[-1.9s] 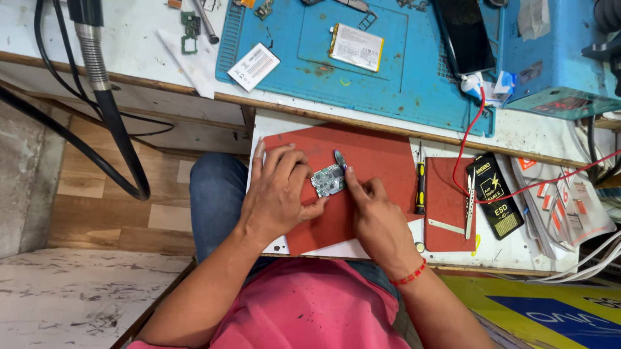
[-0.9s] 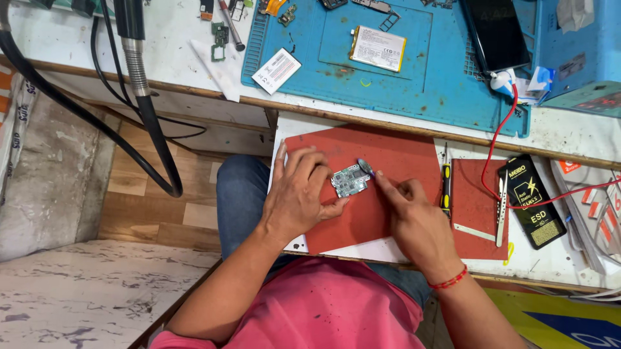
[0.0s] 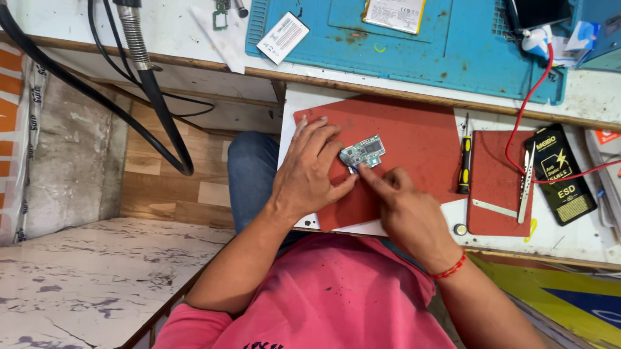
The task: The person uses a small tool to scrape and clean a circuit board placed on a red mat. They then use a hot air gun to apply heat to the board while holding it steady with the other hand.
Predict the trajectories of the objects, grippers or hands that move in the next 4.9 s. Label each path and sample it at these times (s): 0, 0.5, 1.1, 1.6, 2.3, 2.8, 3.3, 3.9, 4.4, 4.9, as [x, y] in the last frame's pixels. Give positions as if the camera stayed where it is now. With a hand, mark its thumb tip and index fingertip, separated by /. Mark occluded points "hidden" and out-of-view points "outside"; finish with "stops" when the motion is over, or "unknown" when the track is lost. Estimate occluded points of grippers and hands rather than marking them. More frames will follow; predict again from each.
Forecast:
small cleaning brush: [353, 166] [359, 165] [378, 150] [372, 151] [377, 139] [380, 129] [379, 141] [356, 167] [354, 169] [359, 165]
right hand: [388, 194]/[362, 163] [395, 196]/[367, 167] [408, 201]/[388, 155] [397, 190]/[377, 155] [409, 186]/[388, 151] [409, 175]/[390, 140] [405, 189]/[390, 152] [388, 199]/[365, 168] stops

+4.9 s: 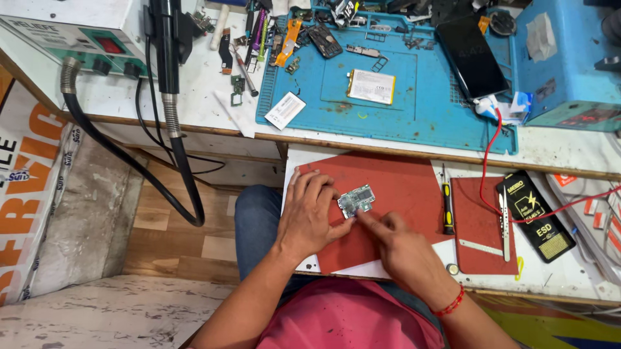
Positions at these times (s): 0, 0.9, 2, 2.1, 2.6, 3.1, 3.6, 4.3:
small cleaning brush: [353, 207] [366, 186] [349, 213] [366, 192] [363, 188] [364, 187] [359, 203] [363, 205]
right hand: [384, 235]/[361, 208] [398, 226]/[377, 193] [382, 243]/[359, 215] [395, 233]/[377, 200] [389, 228]/[372, 199] [391, 228]/[372, 199] [392, 238]/[371, 206] [389, 232]/[370, 200]

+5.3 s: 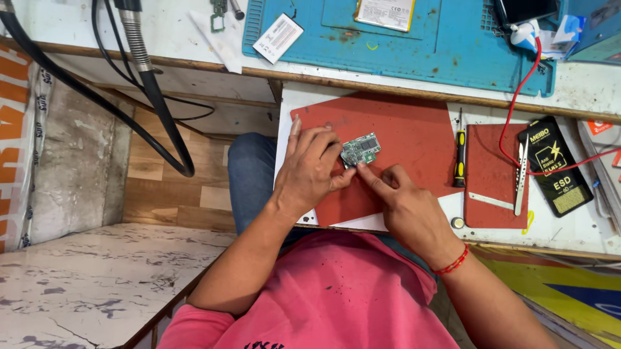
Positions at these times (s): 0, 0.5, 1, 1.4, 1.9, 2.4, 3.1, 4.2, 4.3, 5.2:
small cleaning brush: [350, 162] [356, 162] [358, 158] [365, 149] [366, 139] [370, 139] [364, 148] [371, 139] [351, 159] [370, 142]
right hand: [397, 190]/[361, 158] [395, 189]/[367, 163] [393, 191]/[368, 160] [392, 184]/[373, 155] [399, 180]/[377, 150] [398, 178]/[380, 147] [395, 182]/[373, 154] [400, 182]/[380, 149] [390, 191]/[364, 161] [399, 182]/[381, 151]

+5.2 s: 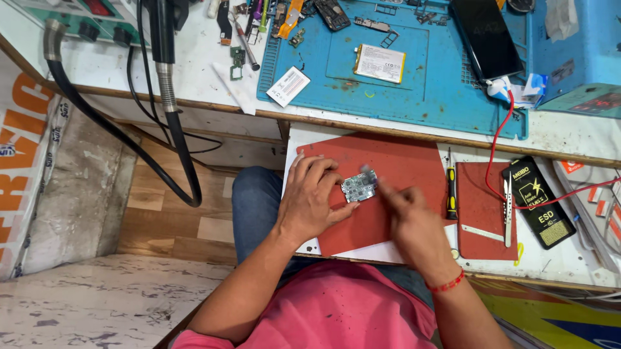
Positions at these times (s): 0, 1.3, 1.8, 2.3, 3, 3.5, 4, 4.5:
small cleaning brush: [371, 175] [355, 190] [351, 190] [354, 192] [375, 175] [371, 173] [369, 172] [361, 183]
right hand: [399, 214]/[382, 184] [392, 222]/[362, 193] [390, 223]/[362, 194] [391, 225]/[366, 194] [398, 213]/[384, 185] [397, 212]/[380, 181] [397, 212]/[378, 181] [392, 214]/[371, 186]

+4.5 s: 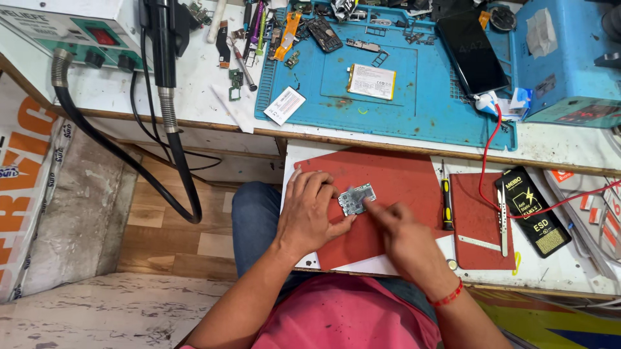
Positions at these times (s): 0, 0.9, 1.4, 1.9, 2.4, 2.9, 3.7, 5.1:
small cleaning brush: [358, 197] [366, 189] [374, 184] [364, 186] [363, 198] [350, 204] [350, 207] [365, 180]
right hand: [390, 226]/[368, 199] [393, 224]/[375, 195] [400, 223]/[383, 193] [394, 223]/[374, 196] [392, 230]/[370, 201] [386, 235]/[361, 208] [383, 237]/[359, 210] [391, 217]/[374, 189]

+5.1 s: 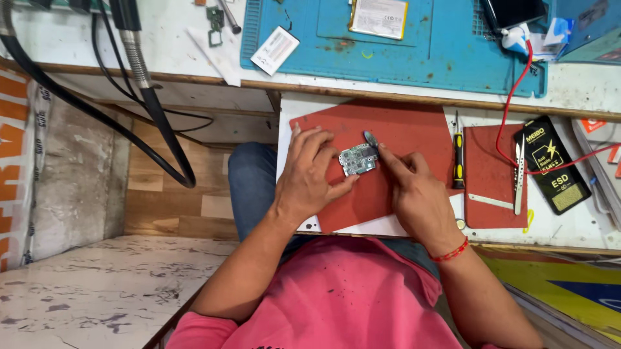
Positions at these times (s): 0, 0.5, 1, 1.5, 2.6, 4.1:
small cleaning brush: [372, 141] [352, 145] [370, 150] [366, 141] [373, 144] [357, 165]
small green circuit board: [358, 159] [358, 160] [358, 159] [354, 156] [355, 159] [348, 168]
left hand: [352, 179]/[337, 154] [350, 184]/[336, 155] [351, 182]/[336, 154] [347, 178]/[336, 157] [347, 177]/[336, 160] [341, 187]/[326, 163]
right hand: [400, 181]/[382, 150] [389, 190]/[364, 158] [399, 189]/[378, 155] [405, 179]/[379, 149] [416, 173]/[384, 149] [385, 201]/[367, 162]

